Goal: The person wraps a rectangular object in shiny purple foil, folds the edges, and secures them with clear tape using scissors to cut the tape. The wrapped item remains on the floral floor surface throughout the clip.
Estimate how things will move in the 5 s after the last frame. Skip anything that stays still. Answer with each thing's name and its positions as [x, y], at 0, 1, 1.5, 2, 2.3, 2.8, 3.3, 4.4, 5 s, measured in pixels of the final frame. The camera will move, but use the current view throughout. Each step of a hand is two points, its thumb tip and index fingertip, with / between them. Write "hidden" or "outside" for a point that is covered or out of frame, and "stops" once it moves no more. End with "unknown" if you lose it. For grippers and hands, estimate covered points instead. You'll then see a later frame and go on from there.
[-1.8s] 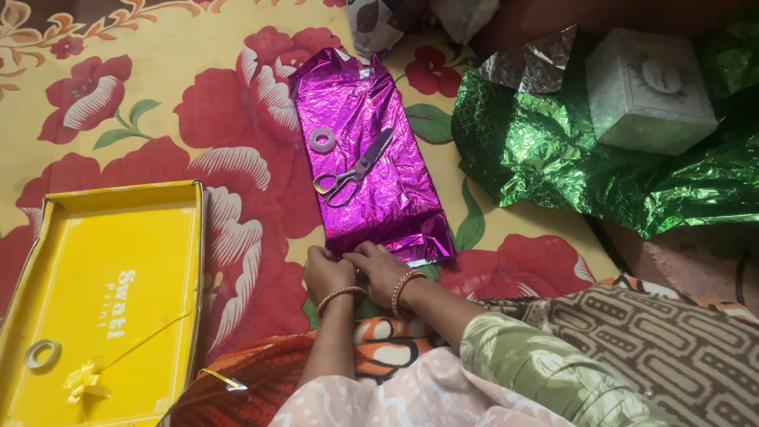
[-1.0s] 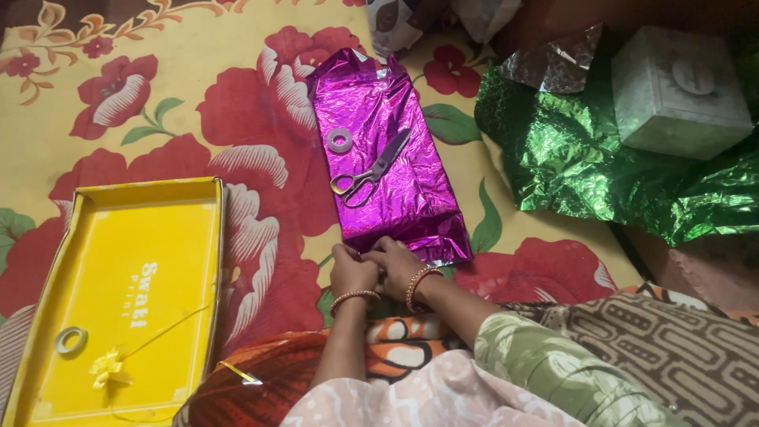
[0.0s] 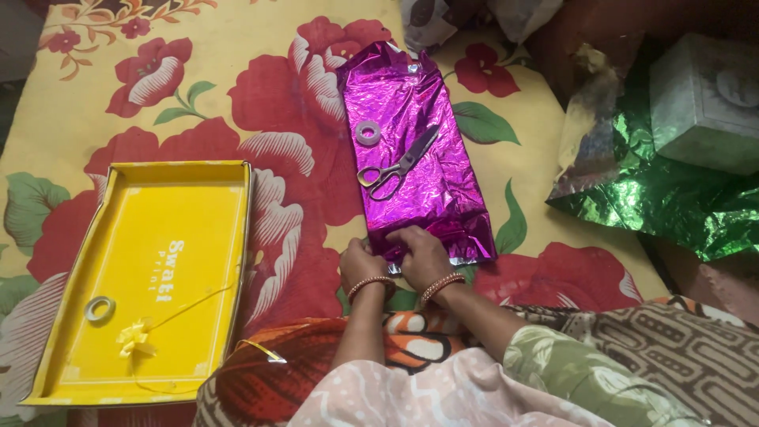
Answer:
left hand: [372, 253]/[368, 253] [378, 250]/[383, 246] [384, 252]/[393, 246] [402, 257]/[404, 246] [400, 260]/[402, 243] [416, 256]/[420, 247] [391, 256]/[396, 245] [401, 243]/[399, 230] [403, 232]/[397, 226]
right hand: [409, 254]/[389, 238] [405, 256]/[407, 244] [412, 246]/[420, 245] [431, 253]/[424, 240] [447, 263]/[429, 239] [447, 263]/[428, 245] [450, 261]/[431, 244] [436, 243]/[437, 242] [437, 236]/[438, 234]

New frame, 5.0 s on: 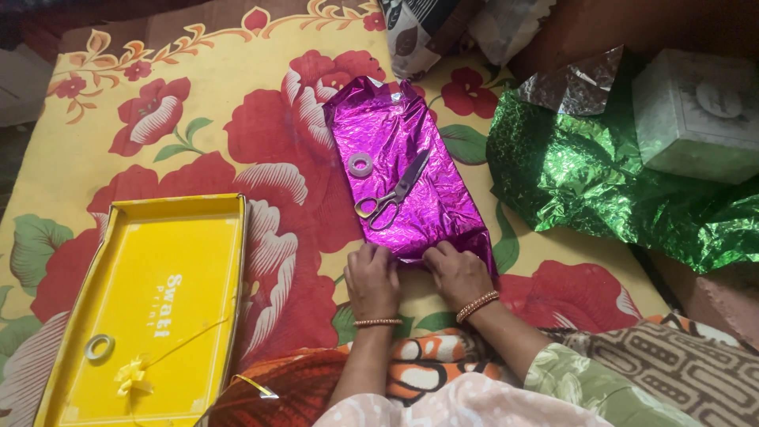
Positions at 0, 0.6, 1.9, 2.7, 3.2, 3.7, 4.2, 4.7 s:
left hand: [394, 259]/[388, 253] [389, 256]/[385, 253] [462, 266]/[461, 260] [487, 271]/[474, 256] [464, 255]/[463, 252] [475, 283]/[473, 269] [476, 278]/[475, 254] [483, 276]/[472, 261]
right hand: [429, 262]/[430, 259] [426, 253]/[428, 249] [492, 241]/[489, 232] [497, 249]/[483, 246] [497, 245]/[495, 233] [480, 252]/[492, 249] [477, 253]/[490, 267] [472, 256]/[482, 264]

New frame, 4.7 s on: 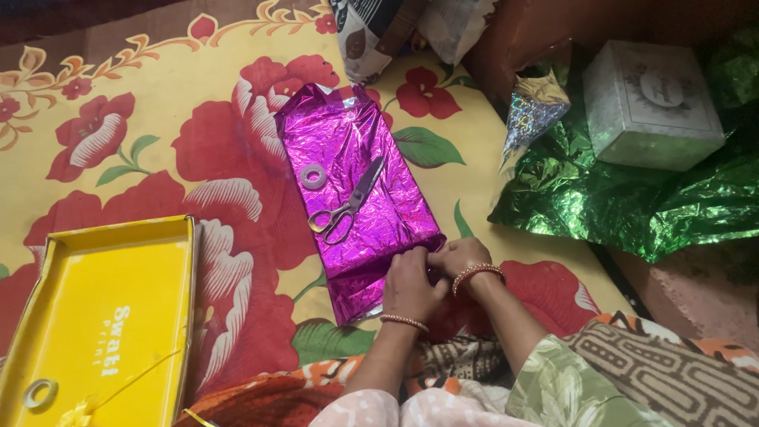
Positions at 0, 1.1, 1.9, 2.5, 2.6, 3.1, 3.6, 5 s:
left hand: [438, 280]/[426, 265] [418, 264]/[413, 258] [397, 264]/[391, 266] [396, 266]/[391, 266] [393, 268]/[391, 265] [395, 286]/[398, 274] [383, 292]/[390, 271] [338, 303]/[327, 293]
right hand: [429, 258]/[441, 265] [425, 253]/[424, 247] [419, 263]/[444, 219] [418, 279]/[409, 264] [416, 279]/[407, 266] [413, 278]/[405, 269] [411, 286]/[406, 279] [399, 303]/[374, 281]

